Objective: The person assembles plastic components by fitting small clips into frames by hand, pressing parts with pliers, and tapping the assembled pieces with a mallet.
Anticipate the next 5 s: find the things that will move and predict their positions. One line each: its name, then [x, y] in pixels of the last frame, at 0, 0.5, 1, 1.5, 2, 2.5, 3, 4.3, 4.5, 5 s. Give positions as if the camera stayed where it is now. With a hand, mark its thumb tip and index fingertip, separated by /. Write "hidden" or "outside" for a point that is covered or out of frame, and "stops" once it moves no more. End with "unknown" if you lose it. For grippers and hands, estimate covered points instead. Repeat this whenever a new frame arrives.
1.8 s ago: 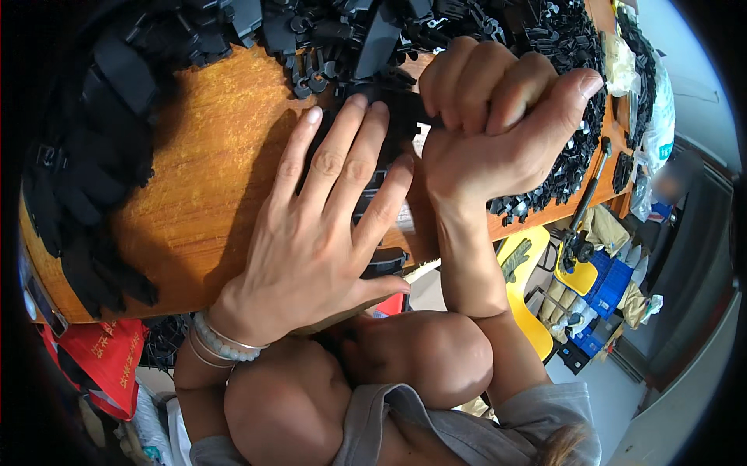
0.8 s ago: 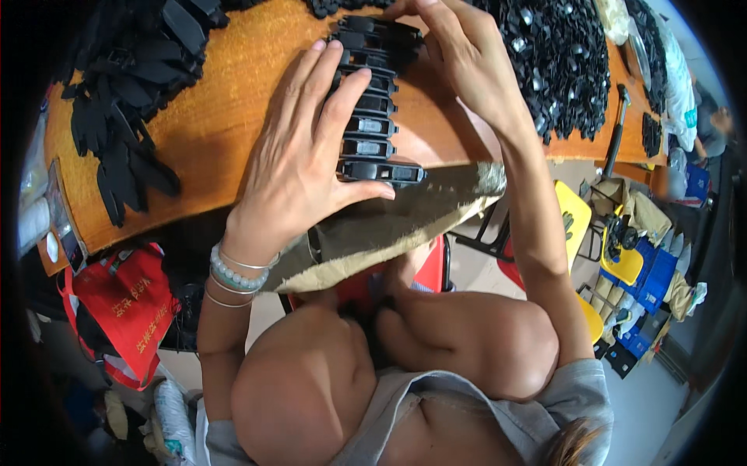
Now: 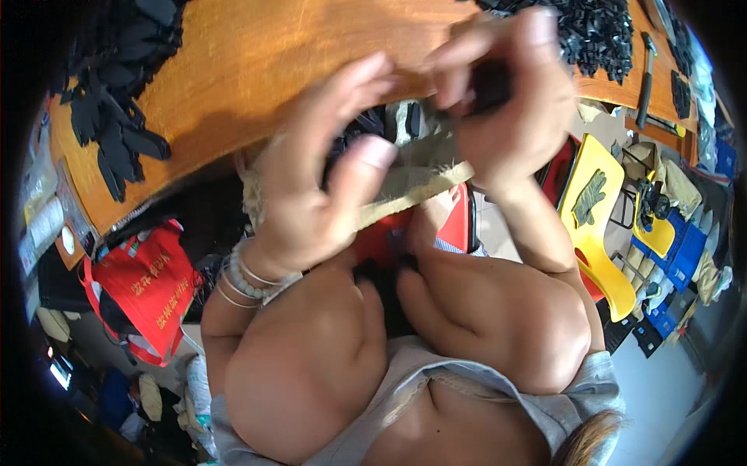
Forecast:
long black plastic frame: hidden [362, 88] [355, 50] [360, 61] [346, 63] [340, 102] [330, 60] [325, 22] stops
long black plastic frame: hidden hidden hidden hidden hidden hidden hidden [240, 21] [254, 42] [276, 40]
small black plastic clip: hidden hidden outside [373, 25] [358, 36] [358, 79] [358, 52] [353, 17] stops
left hand: [382, 153]/[365, 90] [368, 74]/[372, 26] [371, 52]/[364, 8] [346, 54]/[355, 17] [334, 66]/[348, 30] [323, 53]/[352, 87] outside outside outside [317, 37]/outside
right hand: [513, 18]/[440, 59] outside outside [376, 35]/[394, 24] [367, 76]/[367, 32] [390, 78]/[367, 37] [385, 40]/[394, 17] outside outside [349, 13]/outside

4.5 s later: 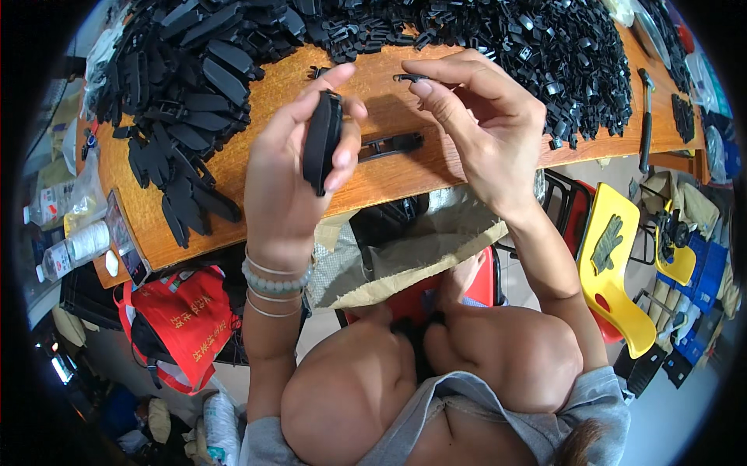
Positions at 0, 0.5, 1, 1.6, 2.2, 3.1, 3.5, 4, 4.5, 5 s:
long black plastic frame: [322, 140] [347, 150] [396, 175] [382, 170] [394, 145] [402, 142] stops
long black plastic frame: hidden hidden hidden hidden [239, 60] [261, 98] [278, 129] [286, 130] [373, 131] [388, 152]
small black plastic clip: [410, 78] [392, 141] [420, 125] [389, 134] [414, 145] [424, 141] stops
small black plastic clip: hidden hidden hidden hidden hidden hidden hidden hidden [414, 92] [410, 115]
left hand: [297, 84]/[347, 70] [376, 147]/[367, 81] [372, 150]/[385, 111] [361, 153]/[375, 107] [219, 66]/[229, 36] [218, 118]/[238, 81] [255, 130]/[260, 95] [268, 131]/[271, 98] [348, 133]/[384, 109] [373, 161]/[386, 118]
right hand: [413, 88]/[406, 69] [403, 135]/[393, 122] [424, 132]/[434, 114] [408, 172]/[396, 137] [435, 152]/[436, 132] [481, 55]/[476, 34] [439, 86]/[441, 75] [430, 77]/[439, 74] [424, 101]/[431, 91] [408, 155]/[413, 119]

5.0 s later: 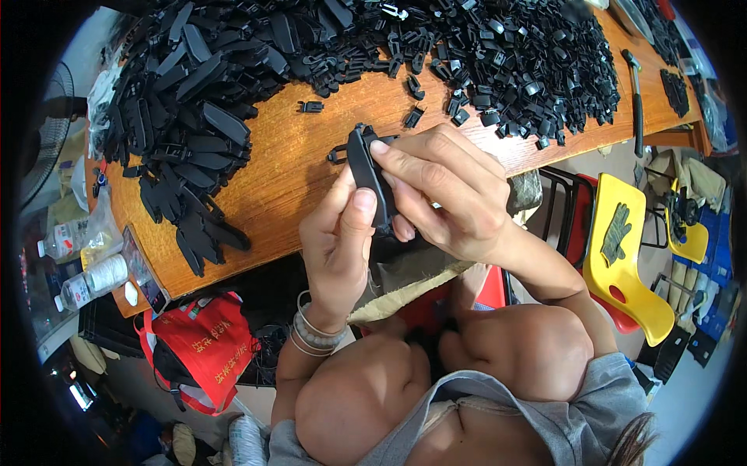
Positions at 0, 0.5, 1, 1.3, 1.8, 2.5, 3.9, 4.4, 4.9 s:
long black plastic frame: [370, 177] [375, 210] [375, 188] [381, 187] stops
long black plastic frame: hidden hidden hidden [193, 67] [316, 179] [323, 210] [346, 238] [382, 225] [376, 182]
long black plastic frame: hidden hidden hidden hidden hidden hidden hidden [227, 120] [247, 127]
small black plastic clip: [381, 143] [387, 197] [395, 187] [403, 184] stops
small black plastic clip: hidden hidden hidden hidden hidden [456, 113] [343, 213] [400, 220] [393, 176]
left hand: [358, 186]/[369, 144] [361, 176]/[390, 205] [193, 82]/[185, 61] [202, 70]/[184, 57] [315, 176]/[303, 163] [281, 206]/[323, 178] [348, 204]/[385, 171] [229, 114]/[203, 131] [239, 108]/[226, 124]
right hand: [390, 177]/[387, 145] [405, 204]/[385, 173] [401, 197]/[398, 179] [492, 73]/[483, 50] [473, 71]/[462, 63] [461, 122]/[465, 105] [396, 231]/[374, 205] [417, 224]/[411, 202] [462, 118]/[457, 101]

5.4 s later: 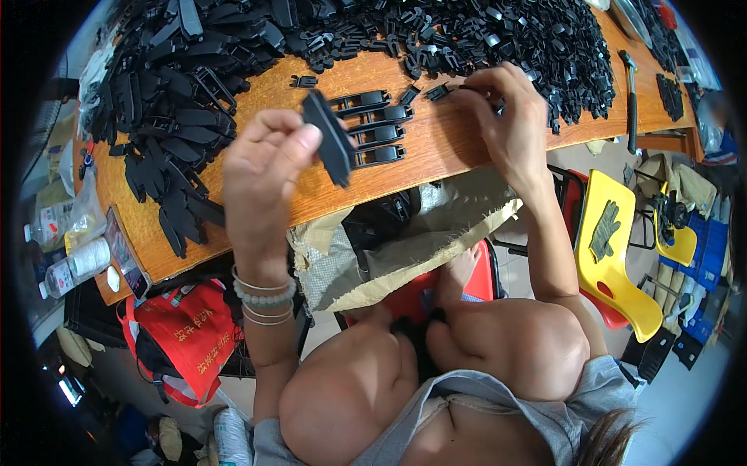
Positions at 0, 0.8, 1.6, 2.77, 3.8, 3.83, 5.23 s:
long black plastic frame: [329, 137] [377, 186] [365, 207] [350, 171] stops
long black plastic frame: hidden hidden hidden [255, 116] [316, 137] [317, 136] [365, 186]
small black plastic clip: [455, 89] [379, 147] [388, 198] [382, 160] stops
left hand: [311, 126]/[312, 114] [361, 178]/[368, 128] [349, 172]/[362, 174] [244, 120]/[264, 100] [297, 116]/[331, 102] [300, 113]/[333, 100] [336, 165]/[378, 134]
right hand: [470, 94]/[468, 81] [391, 176]/[397, 151] [393, 210]/[386, 182] [486, 83]/[481, 66] [474, 89]/[468, 71] [476, 87]/[470, 67] [457, 107]/[448, 79]

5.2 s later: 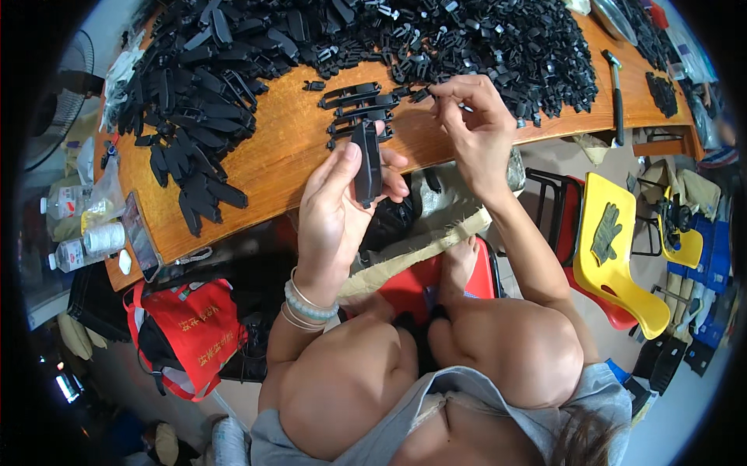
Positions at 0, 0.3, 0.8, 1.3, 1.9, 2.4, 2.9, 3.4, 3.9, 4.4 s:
long black plastic frame: [366, 163] [371, 164] [379, 176] [364, 175] [369, 160] [363, 159] stops
long black plastic frame: hidden hidden hidden hidden hidden hidden [292, 138] [280, 127] [349, 126] [363, 114]
small black plastic clip: [434, 93] [413, 119] [384, 144] [368, 144] [387, 155] [381, 151] stops
small black plastic clip: hidden hidden hidden hidden hidden hidden hidden [442, 93] [393, 116] [376, 109]
left hand: [342, 142]/[378, 123] [351, 142]/[386, 128] [366, 164]/[378, 139] [352, 153]/[383, 154] [253, 59]/[251, 46] [266, 55]/[271, 31] [298, 155]/[294, 145] [287, 128]/[270, 139] [362, 140]/[333, 104] [357, 118]/[349, 91]
right hand: [444, 101]/[434, 77] [414, 128]/[409, 113] [396, 159]/[400, 147] [394, 177]/[377, 146] [393, 172]/[391, 151] [455, 82]/[452, 74] [442, 90]/[444, 82] [441, 95]/[445, 87] [397, 115]/[401, 107] [388, 110]/[387, 101]

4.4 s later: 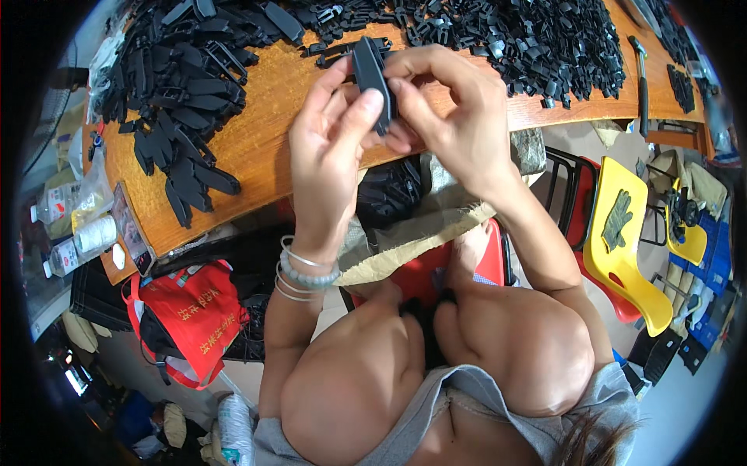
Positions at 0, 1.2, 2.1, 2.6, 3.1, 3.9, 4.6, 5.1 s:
long black plastic frame: [372, 85] [391, 140] [374, 185] [381, 157] [375, 135] [383, 132] stops
small black plastic clip: [389, 79] [405, 98] [387, 151] [396, 153] [394, 133] [399, 130] [406, 131] [406, 131]
mallet with black handle: [643, 83] [643, 83] [643, 83] [643, 83] [643, 83] [650, 86] [513, 175] [526, 147]
left hand: [365, 90]/[354, 57] [376, 149]/[379, 104] [351, 169]/[384, 150] [377, 171]/[372, 149] [374, 149]/[371, 129] [374, 151]/[373, 129] [368, 154]/[372, 131] [367, 152]/[368, 122]
right hand: [403, 80]/[402, 70] [412, 107]/[422, 101] [408, 169]/[387, 137] [403, 168]/[402, 140] outside [643, 77]/[650, 84] [517, 199]/[482, 143] [523, 171]/[492, 112]

